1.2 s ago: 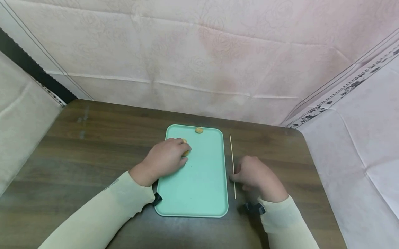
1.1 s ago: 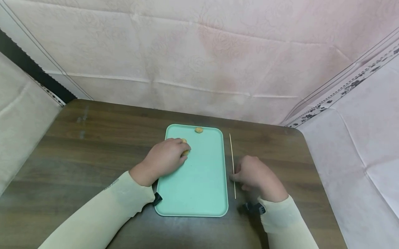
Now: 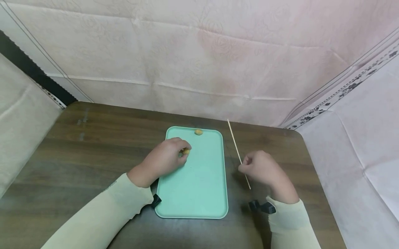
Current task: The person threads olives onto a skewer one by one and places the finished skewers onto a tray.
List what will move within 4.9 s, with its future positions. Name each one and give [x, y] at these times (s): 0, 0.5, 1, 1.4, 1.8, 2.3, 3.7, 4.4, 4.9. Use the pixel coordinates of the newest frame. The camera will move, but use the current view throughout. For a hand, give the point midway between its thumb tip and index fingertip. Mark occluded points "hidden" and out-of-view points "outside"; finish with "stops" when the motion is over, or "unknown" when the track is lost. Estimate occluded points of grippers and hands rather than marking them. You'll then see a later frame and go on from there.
wooden skewer: [239, 154] [220, 134] [208, 142] [200, 148] [199, 150] [199, 150] [198, 150] stops
yellow-green olive: [186, 151] [184, 136] [175, 129] [172, 128] [170, 127] [170, 128] [174, 132] [189, 144] [198, 153]
left hand: [186, 154] [184, 138] [174, 130] [170, 128] [169, 127] [169, 127] [174, 132] [190, 146] [199, 155]
right hand: [242, 169] [228, 152] [220, 158] [213, 162] [213, 163] [213, 163] [211, 161] [209, 162] [208, 163]

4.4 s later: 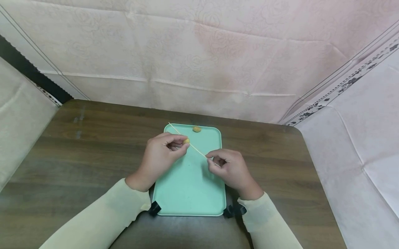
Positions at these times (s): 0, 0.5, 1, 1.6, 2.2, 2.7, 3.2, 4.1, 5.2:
wooden skewer: [195, 148] [193, 147] [192, 148] [190, 146] [203, 136] [199, 138] [198, 140] [195, 140] [196, 142]
yellow-green olive: [186, 141] [195, 151] [199, 154] [202, 154] [212, 146] [210, 148] [209, 149] stops
yellow-green olive: [167, 146] [167, 146] [167, 146] [167, 146] [167, 146] [167, 146] [167, 144] [166, 121] [167, 124]
left hand: [187, 144] [196, 153] [200, 157] [203, 157] [186, 142] [167, 147] [167, 145] [167, 121] [167, 124]
right hand: [207, 160] [205, 160] [205, 161] [206, 159] [215, 151] [214, 152] stops

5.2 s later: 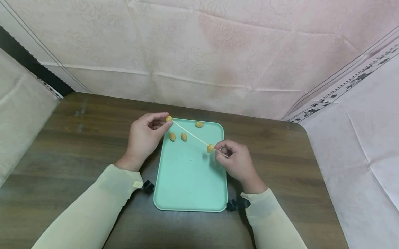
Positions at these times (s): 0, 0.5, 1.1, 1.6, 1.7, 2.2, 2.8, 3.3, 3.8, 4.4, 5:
wooden skewer: [198, 138] [198, 141] [199, 142] [199, 141] [199, 141] [199, 142] [197, 142] [196, 142] [197, 139] [203, 131] [201, 133]
yellow-green olive: [169, 119] [173, 122] [177, 126] [185, 130] [187, 132] [195, 140] [200, 144] [200, 146] [201, 143] [207, 135] [206, 138]
left hand: [169, 119] [172, 123] [178, 126] [185, 132] [188, 133] [196, 141] [200, 147] [202, 148] [202, 146] [184, 136] [172, 135]

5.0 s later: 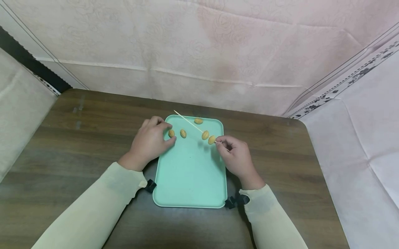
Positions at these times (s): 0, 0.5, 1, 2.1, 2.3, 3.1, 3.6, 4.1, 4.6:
yellow-green olive: [171, 133] [173, 127] [171, 119] [166, 113] [166, 113] [165, 114] [165, 114] [170, 117] [178, 123]
left hand: [171, 132] [173, 127] [172, 118] [165, 112] [165, 112] [165, 113] [165, 114] [171, 118] [179, 124]

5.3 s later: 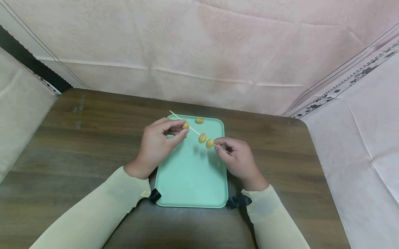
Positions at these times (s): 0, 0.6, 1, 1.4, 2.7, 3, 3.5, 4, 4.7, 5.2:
yellow-green olive: [209, 143] [210, 143] [209, 143] [209, 143] [213, 138] [213, 138] [216, 137] stops
yellow-green olive: [203, 138] [202, 137] [202, 138] [201, 138] [206, 133] stops
yellow-green olive: [185, 126] [190, 129] [193, 132] [194, 133] [198, 130] stops
yellow-green olive: [184, 133] [184, 133] [184, 133] [184, 133] [184, 133] [183, 133] [181, 120] [172, 109] stops
left hand: [186, 127] [190, 131] [193, 134] [195, 135] [185, 132] [183, 133] [181, 120] [173, 109] stops
right hand: [213, 146] [212, 145] [212, 145] [212, 145] [215, 141] [216, 141] [220, 140] stops

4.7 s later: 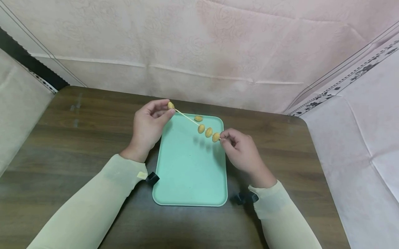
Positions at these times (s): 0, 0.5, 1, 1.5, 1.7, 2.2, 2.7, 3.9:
yellow-green olive: [171, 106] [172, 107] [171, 109] [173, 110] [173, 111] [177, 113] [182, 117] [187, 121]
left hand: [170, 105] [171, 107] [171, 109] [173, 111] [174, 112] [178, 115] [183, 118] [189, 122]

